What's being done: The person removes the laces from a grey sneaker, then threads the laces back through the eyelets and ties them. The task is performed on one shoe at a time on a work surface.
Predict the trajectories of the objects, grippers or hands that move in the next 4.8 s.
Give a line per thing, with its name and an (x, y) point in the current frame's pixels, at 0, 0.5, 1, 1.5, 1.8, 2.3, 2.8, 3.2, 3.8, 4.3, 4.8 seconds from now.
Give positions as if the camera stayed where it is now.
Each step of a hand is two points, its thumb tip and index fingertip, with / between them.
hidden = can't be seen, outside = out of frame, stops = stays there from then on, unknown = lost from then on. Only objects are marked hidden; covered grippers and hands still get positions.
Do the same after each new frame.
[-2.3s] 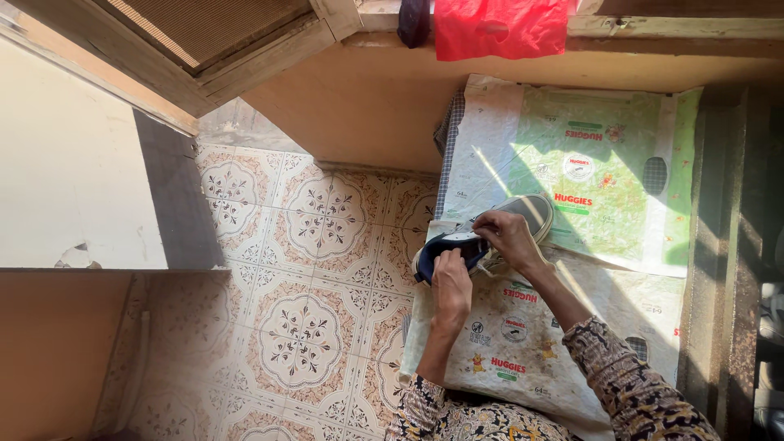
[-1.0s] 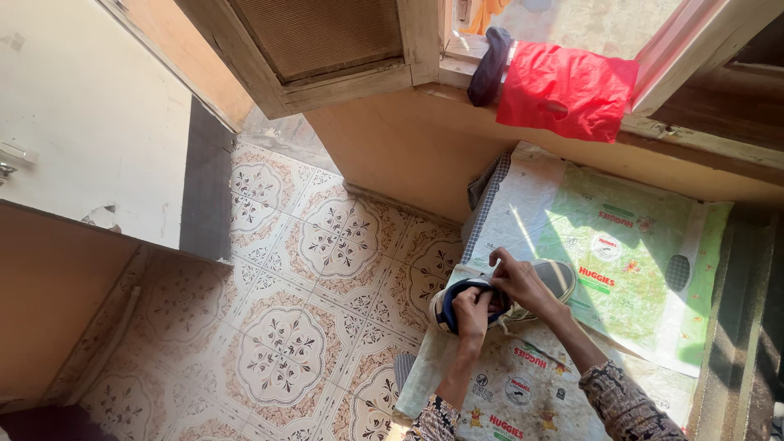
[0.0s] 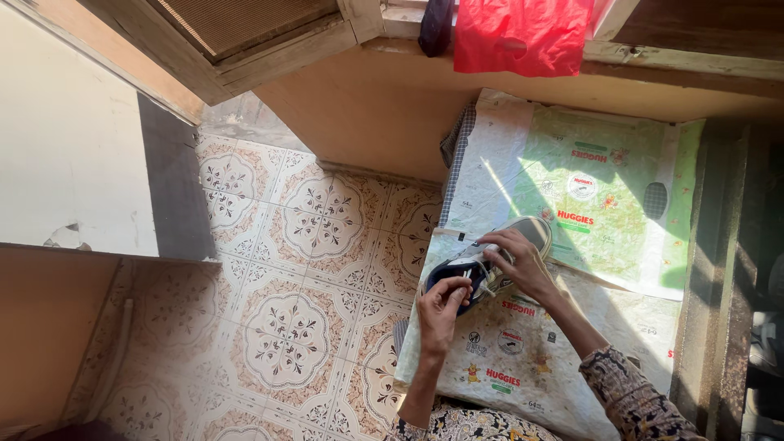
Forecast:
grey sneaker with navy lining: (489, 263) (490, 263) (492, 262) (492, 265) (489, 267) (491, 271) (485, 271) (485, 269) (505, 278) (509, 270) (517, 272)
white shoelace: (485, 274) (485, 277) (487, 277) (486, 280) (484, 282) (484, 283) (481, 283) (480, 279) (473, 267) (507, 270) (513, 265)
left hand: (463, 285)/(470, 276) (464, 261)/(463, 263) (470, 265)/(469, 269) (465, 264)/(462, 270) (463, 263)/(461, 268) (462, 262)/(456, 261) (457, 253)/(452, 245) (459, 263)/(451, 246) (466, 311)/(455, 297) (487, 275)/(486, 272) (482, 266)/(488, 267)
right hand: (484, 252)/(481, 238) (475, 256)/(466, 248) (475, 254)/(466, 247) (474, 252)/(466, 249) (474, 257)/(464, 251) (474, 255)/(464, 246) (473, 257)/(464, 248) (463, 248)/(460, 248) (462, 231)/(457, 235) (534, 291)/(526, 322) (563, 284)/(554, 285)

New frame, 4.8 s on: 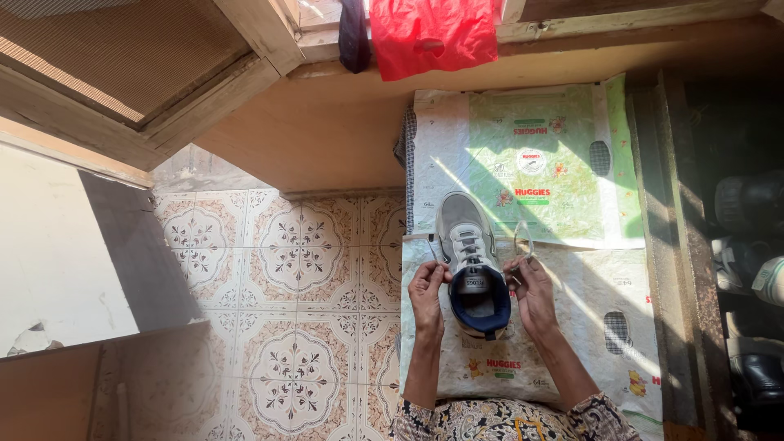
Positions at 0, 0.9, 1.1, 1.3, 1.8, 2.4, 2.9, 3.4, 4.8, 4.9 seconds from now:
white shoelace: (472, 256) (476, 262) (476, 262) (478, 262) (476, 263) (477, 261) (479, 269) (474, 271) (476, 281) (476, 282)
left hand: (442, 266)/(448, 264) (480, 269)/(478, 268) (480, 270)/(474, 267) (483, 285)/(485, 278) (474, 279)/(477, 274) (488, 289)/(485, 275) (469, 300)/(463, 301) (472, 288)/(472, 276) (476, 291)/(475, 285) (479, 293)/(470, 282)
right hand: (522, 261)/(514, 264) (489, 278)/(481, 268) (489, 279)/(482, 275) (494, 270)/(482, 268) (489, 280)/(483, 273) (483, 261)/(480, 262) (499, 260)/(494, 261) (489, 301)/(486, 291) (485, 295)/(484, 291) (486, 294)/(484, 290)

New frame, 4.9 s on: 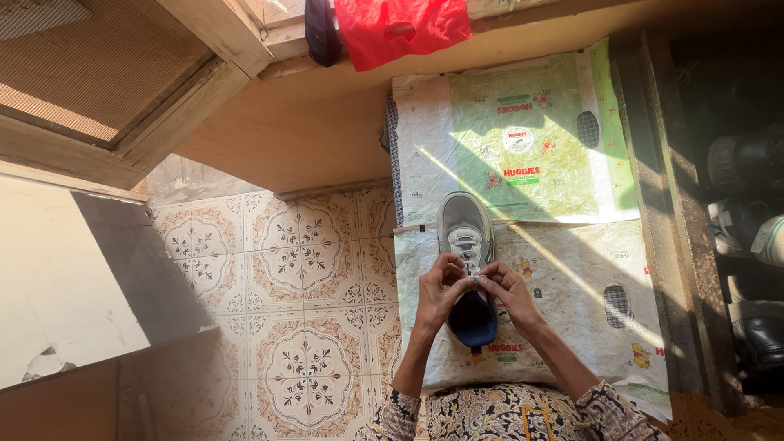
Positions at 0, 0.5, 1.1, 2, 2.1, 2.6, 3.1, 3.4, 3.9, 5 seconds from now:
grey sneaker with navy lining: (467, 265) (467, 265) (467, 265) (468, 273) (482, 265) (550, 128) (548, 112) stops
grey sneaker with navy lining: (730, 228) (730, 228) (730, 228) (730, 228) (730, 228) (730, 228) (730, 228) (730, 228) (730, 228) (678, 200)
white shoelace: (469, 269) (473, 269) (471, 270) (549, 94) stops
black shoe: (747, 160) (747, 160) (747, 160) (747, 160) (747, 160) (747, 160) (747, 160) outside (775, 55) (700, 97)
off-white sneaker: (769, 240) (769, 240) (769, 240) (769, 240) (769, 240) (769, 240) (769, 240) (769, 240) (769, 240) (739, 206)
left hand: (472, 281)/(463, 270) (471, 291)/(472, 276) (472, 288)/(469, 279) (430, 297)/(427, 268) (433, 281)/(434, 251) (521, 141)/(518, 127) (722, 183)/(767, 131) (750, 170)/(763, 124) (669, 123)/(668, 85) (608, 228)/(623, 178)
right hand: (482, 280)/(480, 277) (483, 275)/(481, 271) (482, 277)/(478, 273) (544, 273)/(539, 261) (596, 267)/(592, 252) (702, 311)/(709, 296) (750, 321)/(751, 307) (780, 328)/outside (726, 229)/(758, 204) (740, 217)/(755, 181)

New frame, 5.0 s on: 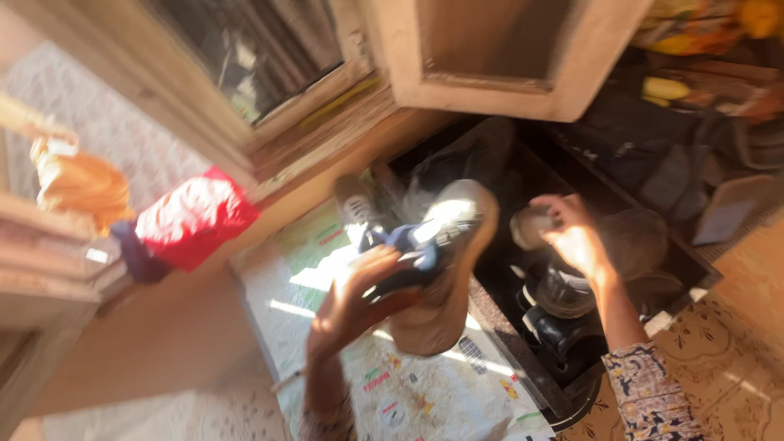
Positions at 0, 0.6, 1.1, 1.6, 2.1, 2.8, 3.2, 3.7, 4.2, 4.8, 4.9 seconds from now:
grey sneaker with navy lining: (435, 263) (350, 355) (360, 345) (338, 358) (338, 358) (338, 358) (338, 358) (366, 341) (381, 336) stops
white shoelace: hidden (357, 363) (358, 336) (342, 380) (327, 359) (311, 370) (302, 375) (318, 351) (339, 340) (349, 352) (349, 353)
off-white sneaker: (539, 225) (565, 235) stops
left hand: (412, 297)/(392, 262) (410, 386)/(405, 380) (384, 363)/(379, 356) (304, 392)/(308, 382) (312, 367)/(316, 350) (368, 356)/(368, 335) (267, 335)/(267, 330) (342, 319)/(340, 315) (354, 308)/(356, 300) (364, 313)/(370, 309) (367, 312)/(369, 311)
right hand: (546, 233)/(538, 205) (405, 346)/(399, 331) (404, 358)/(386, 330) (392, 352)/(387, 364) (350, 367)/(337, 324) (385, 314)/(369, 323) (385, 319)/(368, 333) (385, 358)/(389, 339) (393, 336)/(386, 331) (381, 329)/(374, 333) (383, 330)/(378, 332)

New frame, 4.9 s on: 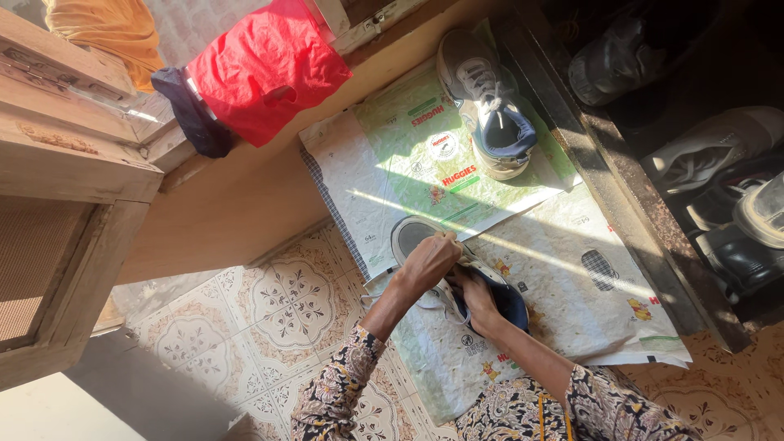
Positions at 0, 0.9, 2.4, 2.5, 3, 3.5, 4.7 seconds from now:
grey sneaker with navy lining: (462, 277) (453, 282) (450, 328) (437, 329) stops
white shoelace: (425, 294) (415, 282) (394, 332) (379, 338) (383, 319) (413, 338) (412, 319)
left hand: (443, 251)/(445, 251) (418, 278)/(421, 269) (361, 325)/(375, 315) (330, 331)/(346, 321) (257, 353)/(266, 343) (391, 336)/(405, 328) (342, 319)/(341, 313)
right hand: (457, 267)/(448, 267) (438, 274)/(437, 269) (418, 342)/(416, 339) (425, 335)/(419, 333) (477, 278)/(474, 287) (436, 322)/(430, 294) (511, 316)/(495, 312)

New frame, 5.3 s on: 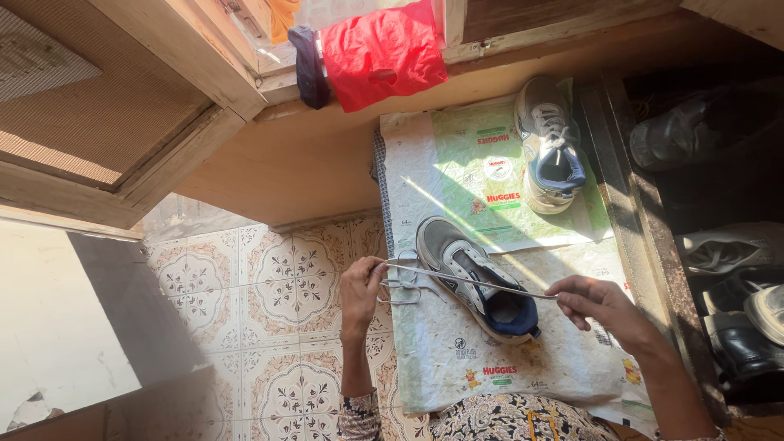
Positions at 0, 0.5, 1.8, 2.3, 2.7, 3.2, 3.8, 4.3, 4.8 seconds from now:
grey sneaker with navy lining: (475, 279) (475, 279) (480, 265) (477, 272) (482, 269) (477, 270) (489, 271) stops
white shoelace: (447, 277) (435, 279) (453, 263) (447, 267) (490, 268) (454, 257) stops
left hand: (380, 264)/(382, 264) (507, 318)/(519, 300) (470, 234)/(482, 232) (471, 238)/(473, 235) (471, 244)/(473, 236) (524, 306)/(529, 290) (509, 271)/(508, 265) (514, 270)/(515, 264) (514, 284)/(504, 254)
right hand: (562, 298)/(549, 295) (522, 254)/(483, 264) (477, 259)/(468, 252) (470, 256)/(459, 259) (535, 312)/(533, 319) (547, 311)/(549, 313) (524, 268)/(519, 253) (524, 272)/(518, 254) (538, 258)/(534, 250)

